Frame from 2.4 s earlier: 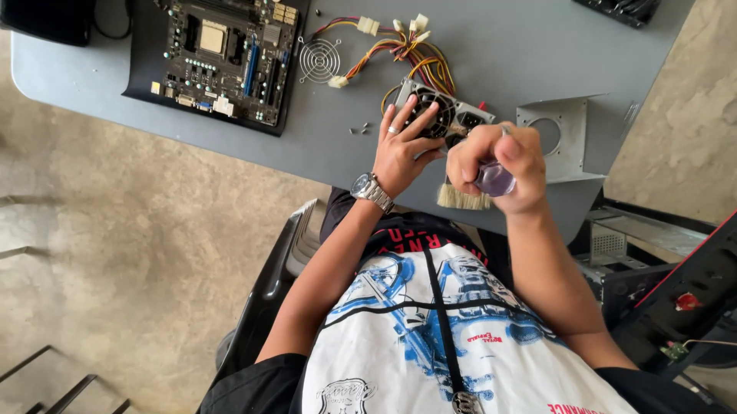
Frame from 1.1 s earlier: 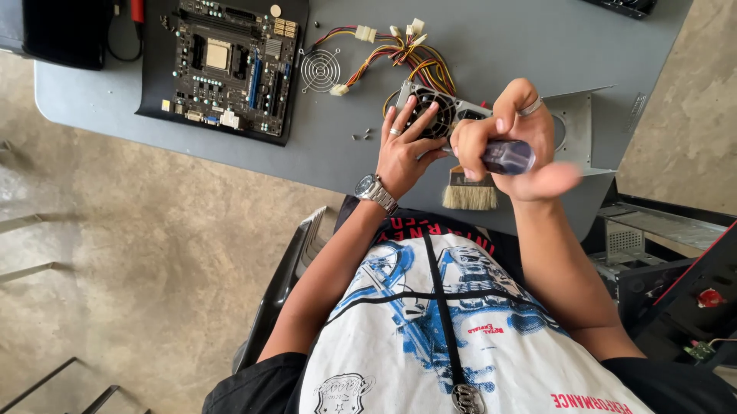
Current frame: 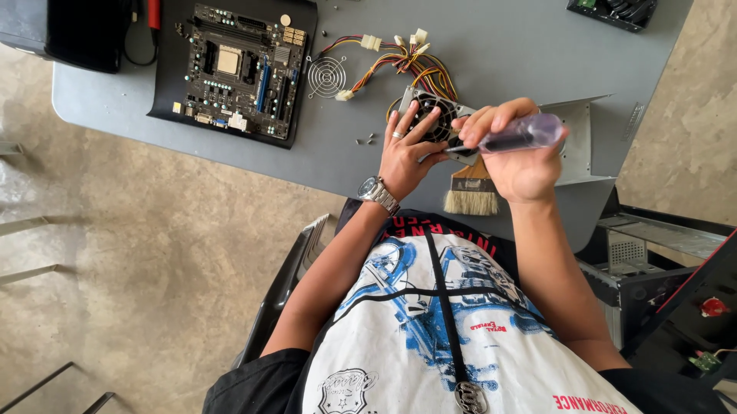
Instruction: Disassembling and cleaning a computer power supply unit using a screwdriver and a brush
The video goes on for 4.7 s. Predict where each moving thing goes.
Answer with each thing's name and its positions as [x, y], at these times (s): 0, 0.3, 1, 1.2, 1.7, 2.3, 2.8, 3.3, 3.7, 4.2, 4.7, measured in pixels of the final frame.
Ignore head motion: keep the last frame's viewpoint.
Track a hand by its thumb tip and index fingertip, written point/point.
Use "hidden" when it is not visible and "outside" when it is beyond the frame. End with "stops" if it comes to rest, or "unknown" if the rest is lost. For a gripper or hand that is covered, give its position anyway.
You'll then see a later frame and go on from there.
screwdriver with translucent purple handle: [507, 139] [525, 148] [528, 133] [513, 135] [511, 137] [468, 164] [472, 163] [472, 159] [472, 156] [480, 155] [471, 154]
left hand: [451, 155]/[448, 142] [447, 153]/[449, 145] [447, 152]/[442, 150] [448, 153]/[441, 151] [448, 154]/[442, 150] [356, 131]/[351, 127] [377, 150]/[372, 137] [379, 147]/[378, 144] [373, 143]/[370, 141] [335, 122]/[334, 131] [342, 125]/[347, 133]
right hand: [568, 142]/[501, 131] [631, 159]/[514, 156] [519, 122]/[549, 109] [499, 141]/[509, 116] [490, 150]/[529, 89] [452, 169]/[486, 115] [453, 169]/[486, 110] [451, 166]/[487, 107] [445, 160]/[486, 107] [452, 159]/[488, 110] [446, 157]/[487, 111]

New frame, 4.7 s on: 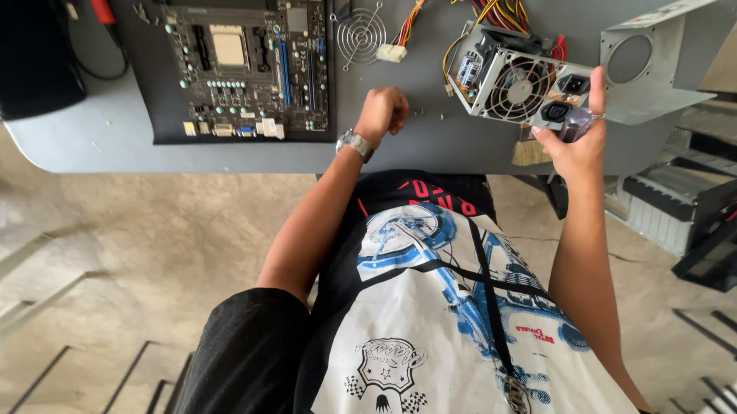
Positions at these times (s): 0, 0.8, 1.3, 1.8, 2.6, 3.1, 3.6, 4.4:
screwdriver with translucent purple handle: [575, 124] [579, 122] [577, 120] [576, 119] [574, 123] [571, 126] [559, 128] [500, 180]
power supply unit with coloured cables: [525, 86] [521, 80] [521, 79] [520, 78] [524, 81] [520, 83] [517, 86] [504, 104]
black square cooling fan: [519, 90] [519, 81] [518, 79] [517, 78] [518, 80] [516, 85] [512, 91] [497, 125]
black cooling fan with blue-white label: [509, 43] hidden hidden hidden hidden hidden hidden [526, 89]
round wire fan grille: [362, 36] [362, 36] [362, 36] [362, 36] [362, 36] [362, 36] [362, 36] [377, 32]
left hand: [396, 104]/[404, 113] [422, 118]/[411, 113] [434, 104]/[422, 99] [408, 95]/[405, 83] [433, 110]/[422, 115] [439, 97]/[436, 99] [367, 72]/[359, 82] [383, 38]/[371, 40]
right hand: [538, 128]/[599, 69] [536, 125]/[599, 63] [536, 125]/[597, 62] [537, 123]/[598, 62] [536, 123]/[601, 64] [536, 129]/[598, 69] [533, 136]/[595, 78] [489, 172]/[532, 154]

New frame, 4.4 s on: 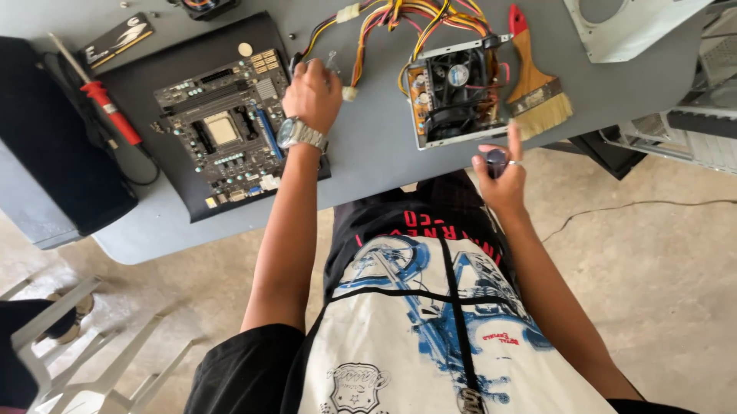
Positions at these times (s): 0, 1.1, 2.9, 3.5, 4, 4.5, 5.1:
screwdriver with translucent purple handle: [496, 161] [561, 29] [591, 24] stops
power supply unit with coloured cables: [458, 94] [458, 94] [458, 94] [458, 94] [474, 74] [486, 69] [486, 69]
wooden paintbrush with red-tipped handle: [531, 78] [531, 78] [531, 78] [555, 81] [587, 101] [574, 105] [597, 127]
black square cooling fan: [461, 120] [461, 120] [461, 120] [461, 120] [462, 101] stops
round wire fan grille: [326, 71] hidden [365, 86] stops
left hand: [332, 74]/[324, 80] [407, 92]/[384, 4] [406, 19]/outside [393, 118]/[390, 105] [453, 104]/[444, 85] [475, 117]/[476, 94] [453, 111]/[445, 87]
right hand: [477, 157]/[515, 125] [548, 62]/[562, 22] [545, 114]/[553, 75] [532, 117]/[565, 79] [550, 106]/[552, 70] [526, 127]/[511, 100] [568, 129]/[573, 103]

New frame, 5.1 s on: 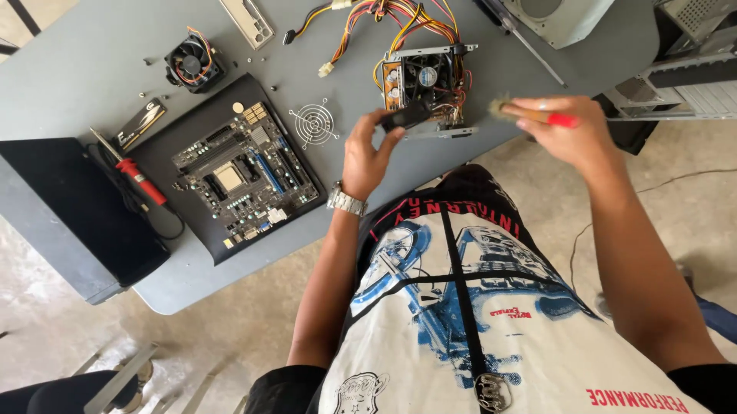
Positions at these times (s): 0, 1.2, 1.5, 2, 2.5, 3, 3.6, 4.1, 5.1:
power supply unit with coloured cables: [426, 91] [426, 91] [426, 91] [426, 91] [426, 91] [426, 91] [411, 117] [404, 117] [404, 117]
wooden paintbrush with red-tipped handle: [533, 114] [557, 158] [610, 150] [582, 203] [556, 132] [567, 93] [544, 66] [601, 21] [558, 56]
black square cooling fan: [405, 117] [429, 110] [442, 110] [438, 114] [453, 134] [500, 91] [473, 65] stops
black cooling fan with blue-white label: [427, 76] [427, 76] [427, 76] [427, 76] [427, 76] [427, 76] [427, 76] [409, 104] [438, 138]
left hand: [400, 130]/[388, 111] [414, 105]/[400, 105] [425, 108]/[424, 99] [412, 110]/[419, 104] [433, 129]/[437, 120] [535, 97]/[528, 83] [446, 150]/[428, 147] [414, 104]/[373, 109] [422, 146]/[422, 146]
right hand: [507, 122]/[503, 98] [499, 148]/[512, 124] [525, 133]/[565, 99] [488, 167]/[498, 125] [521, 153]/[511, 114] [510, 95]/[505, 88] [498, 76]/[493, 72] [545, 32]/[523, 24] [502, 84]/[472, 72]

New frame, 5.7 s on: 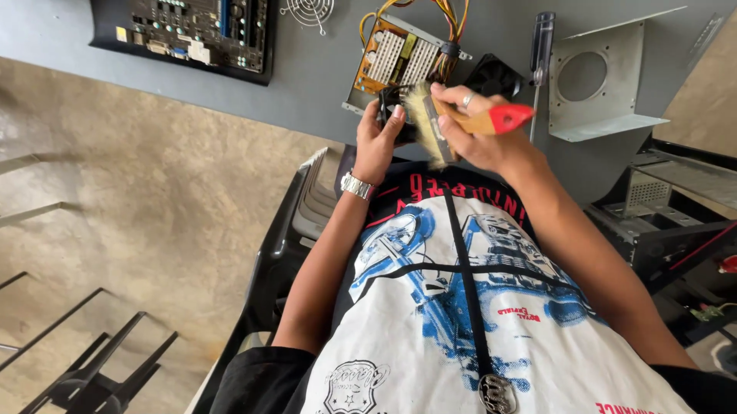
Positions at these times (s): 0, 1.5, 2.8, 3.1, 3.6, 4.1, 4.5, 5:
wooden paintbrush with red-tipped handle: [463, 122] [566, 102] [542, 96] [544, 94] [522, 111] [493, 123] [501, 118] [471, 115]
black cooling fan with blue-white label: [398, 114] [399, 88] [414, 89] [425, 86] [421, 80] [433, 97] [426, 95] [411, 100]
left hand: [401, 111]/[399, 104] [384, 84]/[398, 86] [396, 85]/[397, 86] [407, 79]/[395, 83] [415, 74]/[411, 71] [430, 92]/[419, 71] [428, 83]/[420, 87] [409, 92]/[410, 88]
right hand: [445, 119]/[442, 86] [539, 80]/[553, 44] [530, 96]/[526, 79] [528, 97]/[529, 93] [480, 97]/[479, 87] [483, 110]/[504, 129] [484, 104]/[487, 109] [455, 99]/[461, 103]

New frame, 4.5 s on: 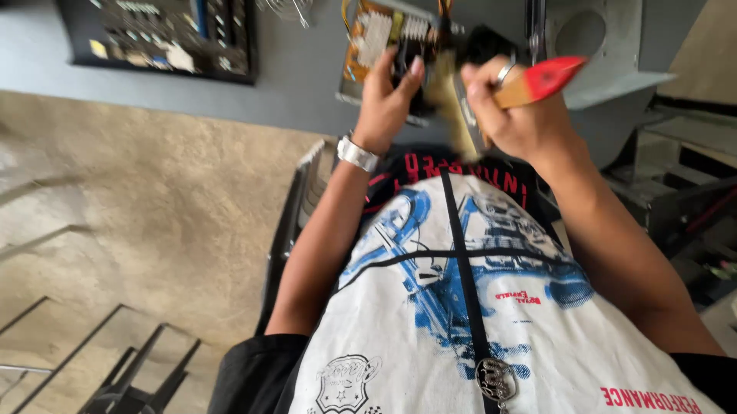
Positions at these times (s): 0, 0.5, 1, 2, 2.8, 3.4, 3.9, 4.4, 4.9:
wooden paintbrush with red-tipped handle: [501, 98] [469, 98] [432, 87] [491, 86] [416, 43] [488, 8] [507, 10] [534, 30] [478, 90]
black cooling fan with blue-white label: [419, 83] [406, 91] [392, 86] [396, 83] [377, 67] [353, 69] [355, 60] [367, 51] [371, 49]
left hand: [421, 67]/[412, 72] [401, 79]/[402, 73] [393, 71]/[396, 75] [388, 108]/[393, 78] [389, 83]/[373, 35] [368, 84]/[366, 54] [367, 78]/[363, 47] [347, 50]/[346, 44] [350, 41]/[357, 46]
right hand: [481, 85]/[485, 89] [450, 83]/[457, 86] [417, 67]/[425, 75] [449, 59]/[455, 42] [384, 32]/[416, 43] outside/[468, 58] outside/[480, 28] [547, 30]/outside [490, 81]/[486, 56]

